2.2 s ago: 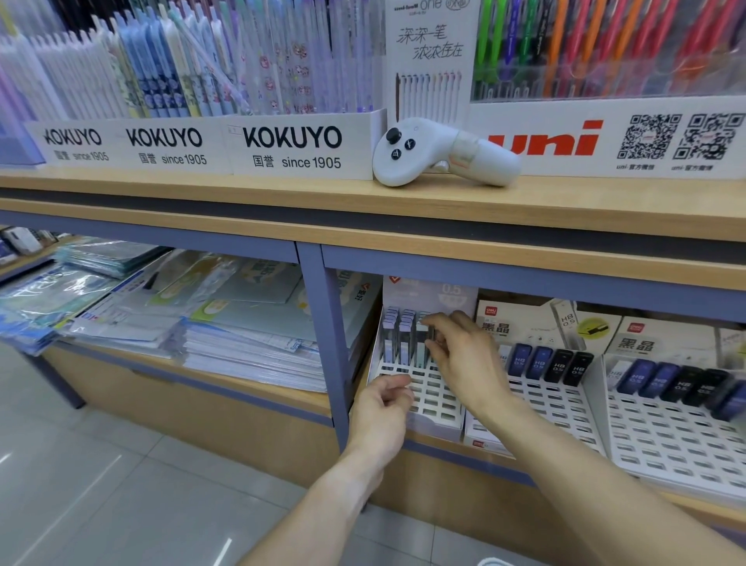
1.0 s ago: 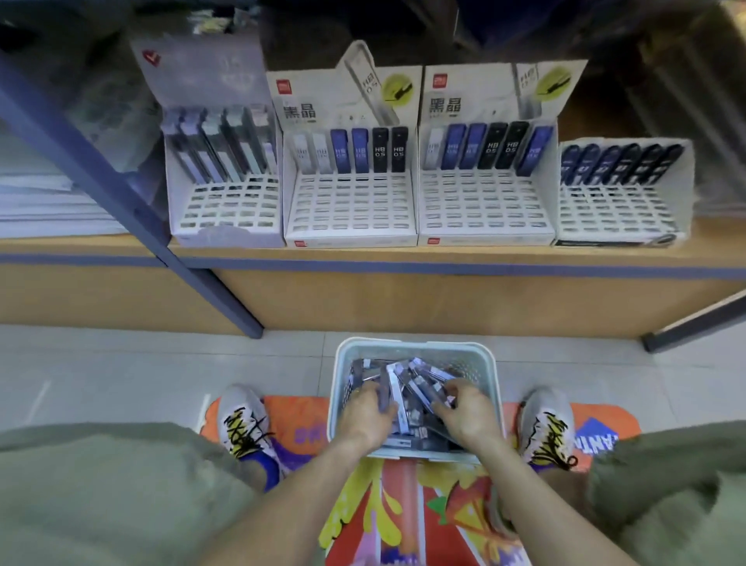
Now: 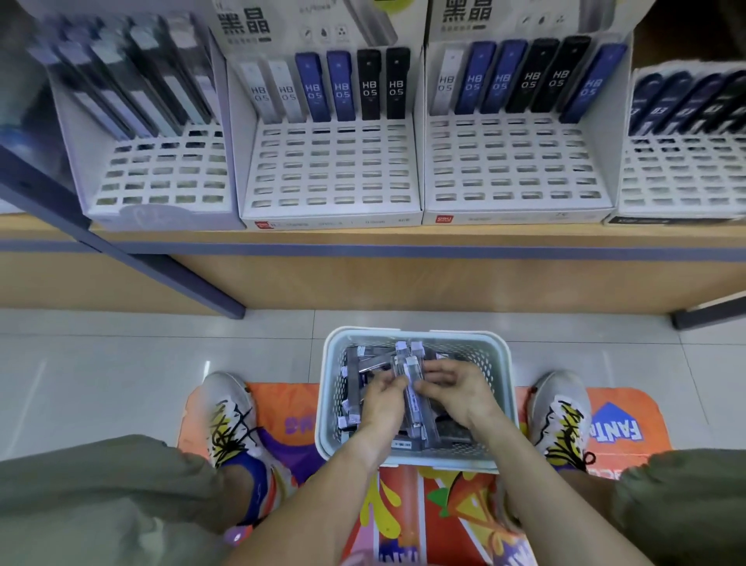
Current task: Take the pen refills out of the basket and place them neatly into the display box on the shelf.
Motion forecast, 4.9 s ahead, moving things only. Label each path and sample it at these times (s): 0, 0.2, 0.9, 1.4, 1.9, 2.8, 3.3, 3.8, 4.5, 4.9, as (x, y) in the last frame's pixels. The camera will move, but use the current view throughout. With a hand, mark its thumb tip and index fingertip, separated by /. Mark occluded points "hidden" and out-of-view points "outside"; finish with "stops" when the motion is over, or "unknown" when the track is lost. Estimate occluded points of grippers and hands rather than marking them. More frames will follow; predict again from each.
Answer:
bunch of clear refill cases: (411, 394) (407, 396) (380, 338) (188, 224) (52, 202) (37, 222) (46, 217) (84, 208) (117, 220) (104, 216)
clear refill case with purple cap: hidden hidden (408, 361) (239, 160) (79, 77) (12, 86) (5, 85) stops
clear refill case with green cap: hidden hidden hidden hidden hidden hidden hidden (111, 134) (115, 41) (103, 66)
left hand: (404, 377)/(400, 373) (406, 369)/(412, 379) (392, 331)/(405, 333) (203, 168)/(243, 190) (57, 153)/(73, 182) (37, 167)/(56, 191) (42, 155)/(73, 173) (80, 140)/(123, 163) (104, 160)/(117, 175) (101, 175)/(120, 180)
right hand: (415, 387)/(420, 370) (406, 382)/(415, 371) (399, 354)/(414, 356) (266, 105)/(272, 1) (104, 42)/outside (41, 75)/outside (42, 122)/(77, 108) (111, 61)/(102, 24) outside (119, 54)/(84, 13)

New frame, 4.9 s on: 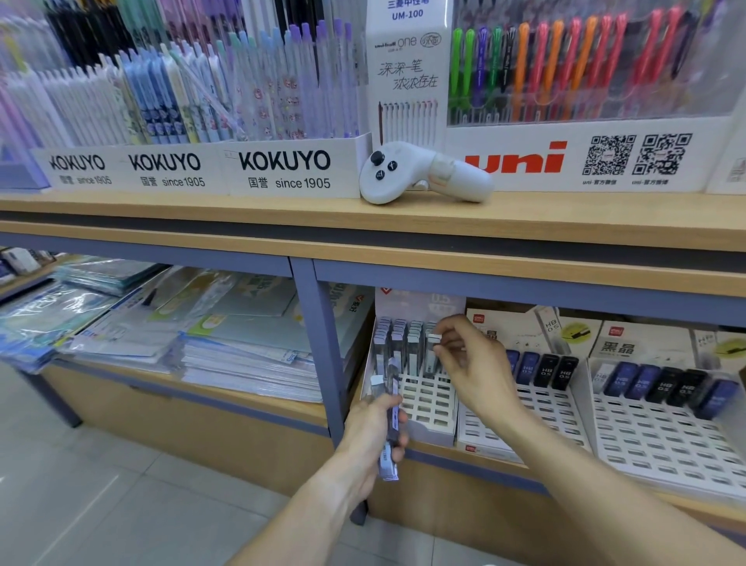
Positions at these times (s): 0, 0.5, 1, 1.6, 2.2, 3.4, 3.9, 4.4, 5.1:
bunch of clear refill cases: (387, 422) (392, 416) (384, 426) (377, 424) (374, 413) hidden hidden hidden hidden
clear refill case with purple cap: hidden (404, 393) (412, 373) (404, 355) (404, 356) (394, 357) (394, 357) (394, 357) hidden
clear refill case with purple cap: hidden hidden hidden hidden hidden (383, 413) (390, 402) (406, 393) (391, 353)
left hand: (397, 399)/(400, 402) (403, 392)/(407, 389) (398, 394)/(401, 392) (381, 402)/(394, 405) (394, 384)/(389, 386) (384, 394)/(389, 388) (382, 384)/(385, 380) (394, 388)/(390, 392) (388, 398)/(387, 393)
right hand: (437, 349)/(436, 336) (445, 356)/(433, 329) (420, 347)/(422, 332) (415, 340)/(414, 330) (417, 354)/(394, 336) (432, 341)/(436, 327) (416, 354)/(411, 340) (421, 392)/(399, 368) (398, 345)/(402, 330)

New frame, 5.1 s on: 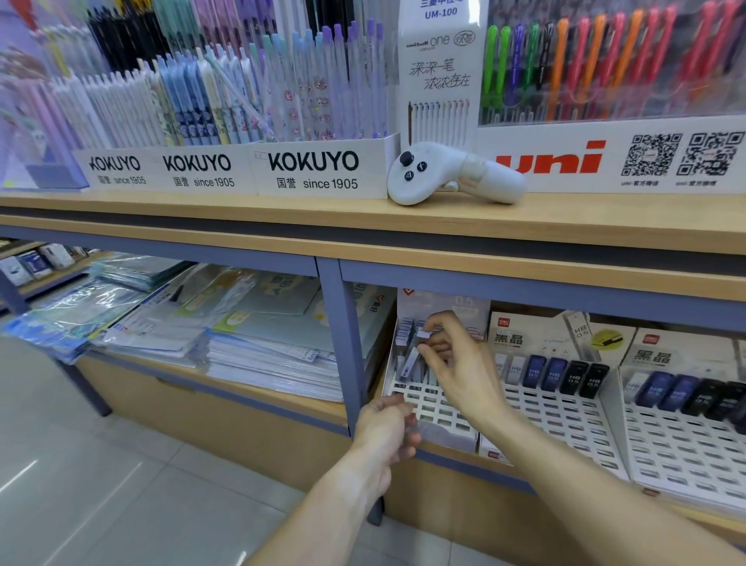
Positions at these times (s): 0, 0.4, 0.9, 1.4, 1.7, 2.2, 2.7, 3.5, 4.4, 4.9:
clear refill case with purple cap: (413, 355) (402, 361) stops
bunch of clear refill cases: hidden hidden hidden hidden hidden outside outside outside outside (478, 444)
clear refill case with purple cap: hidden hidden hidden hidden hidden hidden hidden hidden outside (521, 409)
left hand: (409, 400)/(408, 395) (406, 402)/(407, 397) (408, 403)/(415, 398) outside outside outside outside outside (628, 552)/(625, 542) (521, 406)/(517, 416)
right hand: (421, 347)/(426, 331) (405, 357)/(404, 341) (421, 373)/(404, 338) outside outside outside outside outside (658, 556)/(651, 530) (547, 464)/(539, 446)

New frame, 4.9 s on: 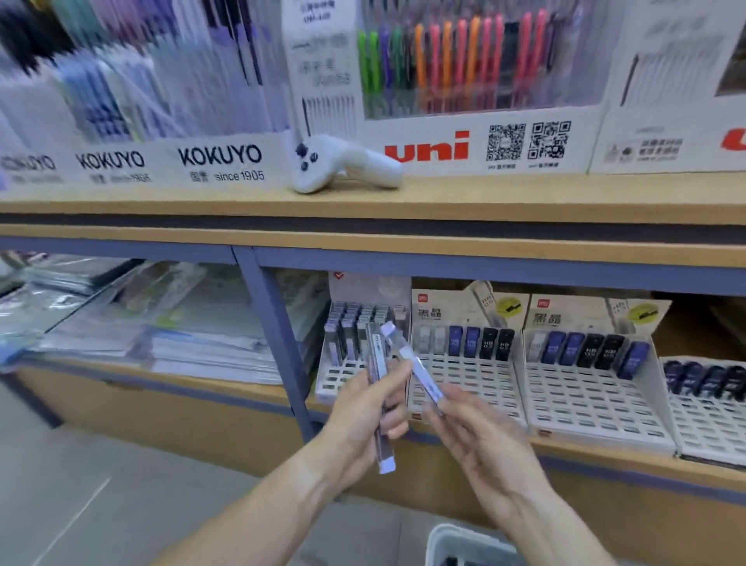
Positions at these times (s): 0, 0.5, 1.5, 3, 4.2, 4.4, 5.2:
bunch of clear refill cases: (380, 399) (331, 397) (312, 405) hidden hidden hidden hidden
clear refill case with purple cap: (414, 365) (361, 389) (335, 337) (334, 338) (334, 338) (334, 338) hidden
clear refill case with green cap: hidden hidden hidden (360, 377) (379, 337) (374, 337) hidden
clear refill case with purple cap: hidden hidden hidden (322, 399) (340, 354) (337, 350) (333, 336)
left hand: (414, 363)/(414, 373) (378, 386)/(370, 385) (324, 376)/(332, 380) (358, 367)/(358, 371) (323, 351)/(324, 359) (319, 346)/(325, 361) (317, 379)/(319, 377)
right hand: (436, 409)/(435, 397) (356, 361)/(359, 339) (342, 330)/(341, 317) (361, 351)/(367, 328) (388, 339)/(381, 321) (387, 344)/(375, 320) (344, 326)/(350, 317)

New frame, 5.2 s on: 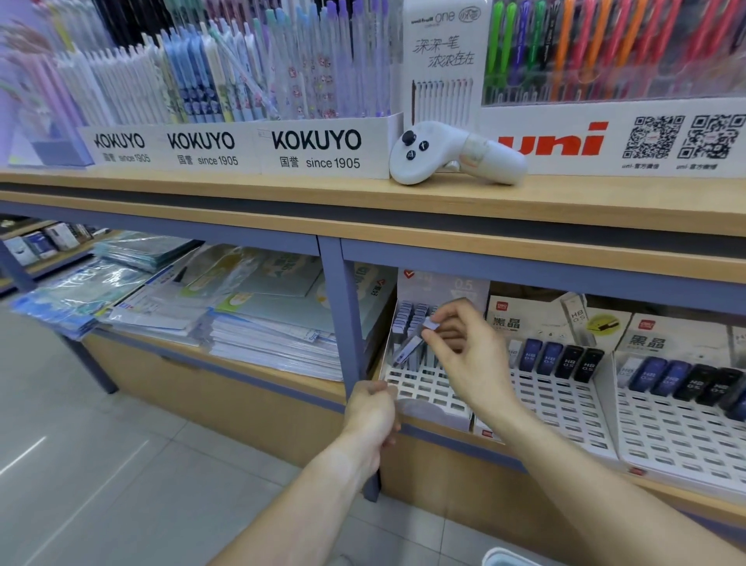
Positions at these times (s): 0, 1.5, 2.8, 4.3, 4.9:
bunch of clear refill cases: hidden hidden hidden (447, 408) (390, 409)
clear refill case with green cap: hidden hidden hidden (557, 390) (447, 346)
left hand: (386, 383)/(386, 381) (514, 496)/(513, 488) outside (502, 389)/(493, 387) (411, 380)/(407, 388)
right hand: (425, 332)/(434, 323) (543, 535)/(547, 516) outside (526, 351)/(545, 326) (455, 334)/(461, 320)

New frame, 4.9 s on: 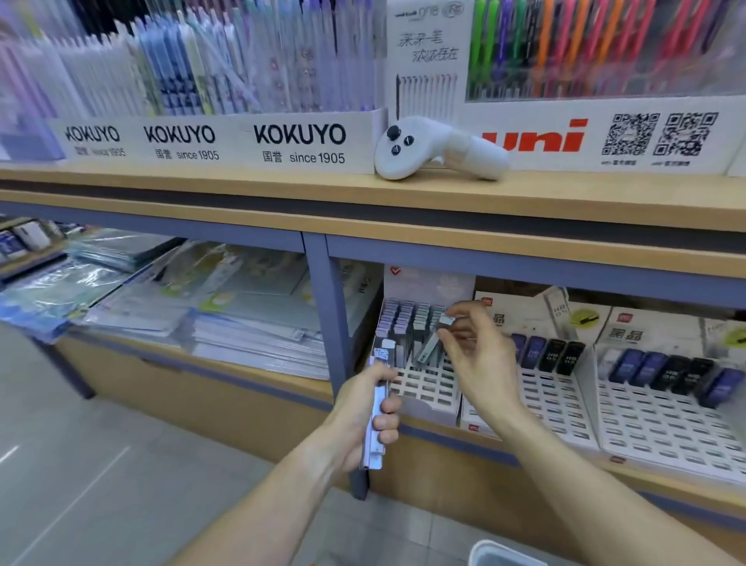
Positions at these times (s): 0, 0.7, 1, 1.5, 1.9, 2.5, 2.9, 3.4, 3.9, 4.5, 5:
bunch of clear refill cases: (378, 406) (380, 414) (379, 409) (385, 408) (390, 411) (378, 414) (379, 408) (393, 408) (390, 408) (389, 403) (410, 419)
clear refill case with green cap: (434, 341) (417, 338) stops
clear refill case with green cap: hidden hidden hidden (404, 388) (416, 392) (443, 344) (441, 344) (427, 358) (457, 331) (433, 351) (435, 348)
left hand: (398, 376)/(394, 385) (405, 369)/(401, 386) (400, 369)/(398, 383) (413, 362)/(412, 387) (425, 366)/(433, 384) (405, 370)/(404, 389) (423, 381)/(409, 381) (435, 374)/(432, 389) (415, 376)/(416, 382) (406, 370)/(407, 375) (441, 375)/(433, 380)
right hand: (441, 330)/(447, 315) (418, 328)/(418, 312) (421, 330)/(420, 314) (435, 333)/(428, 314) (435, 356)/(436, 339) (452, 323)/(467, 312) (456, 322)/(461, 308) (451, 324)/(463, 311) (467, 321)/(482, 302) (437, 348)/(433, 330) (440, 353)/(442, 348)

